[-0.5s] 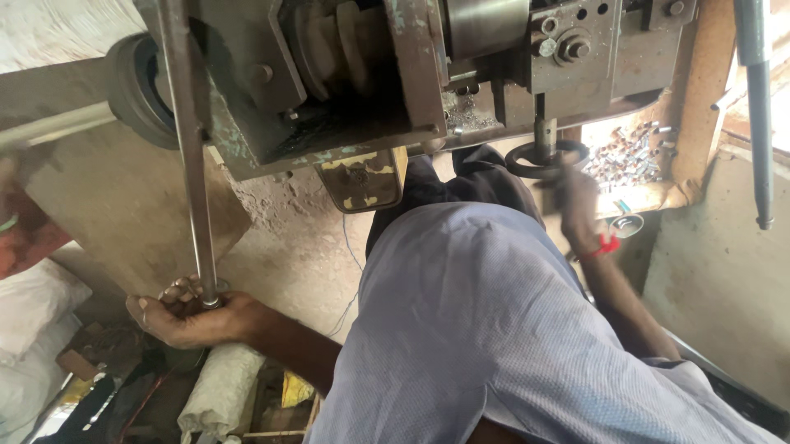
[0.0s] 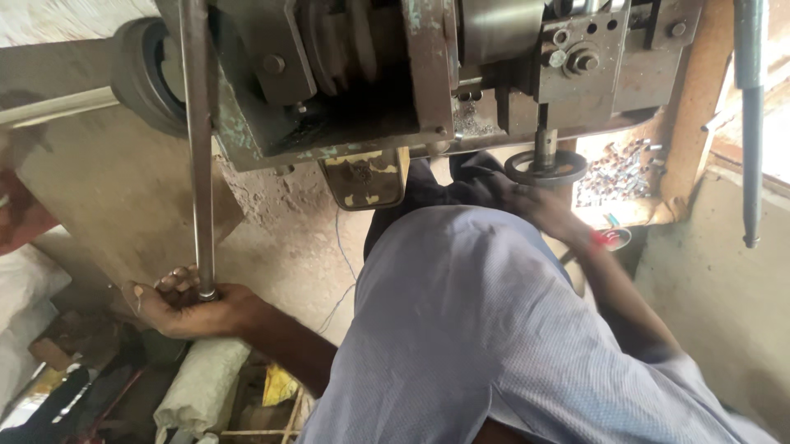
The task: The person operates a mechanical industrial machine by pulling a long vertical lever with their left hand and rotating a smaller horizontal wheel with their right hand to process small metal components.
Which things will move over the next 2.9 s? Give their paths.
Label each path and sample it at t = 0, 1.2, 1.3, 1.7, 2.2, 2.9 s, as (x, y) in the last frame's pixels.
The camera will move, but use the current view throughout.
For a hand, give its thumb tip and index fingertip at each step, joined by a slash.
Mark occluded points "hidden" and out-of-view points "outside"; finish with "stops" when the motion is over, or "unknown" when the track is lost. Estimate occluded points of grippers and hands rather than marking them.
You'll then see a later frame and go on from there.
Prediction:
left hand: (174, 283)/(143, 285) (136, 295)/(118, 275) (136, 295)/(119, 277) (135, 294)/(120, 271) (141, 299)/(135, 275) (129, 290)/(118, 275)
right hand: (516, 189)/(512, 191) (616, 153)/(566, 157) (617, 152)/(566, 159) (550, 173)/(543, 164) (515, 185)/(508, 180) (524, 178)/(523, 169)

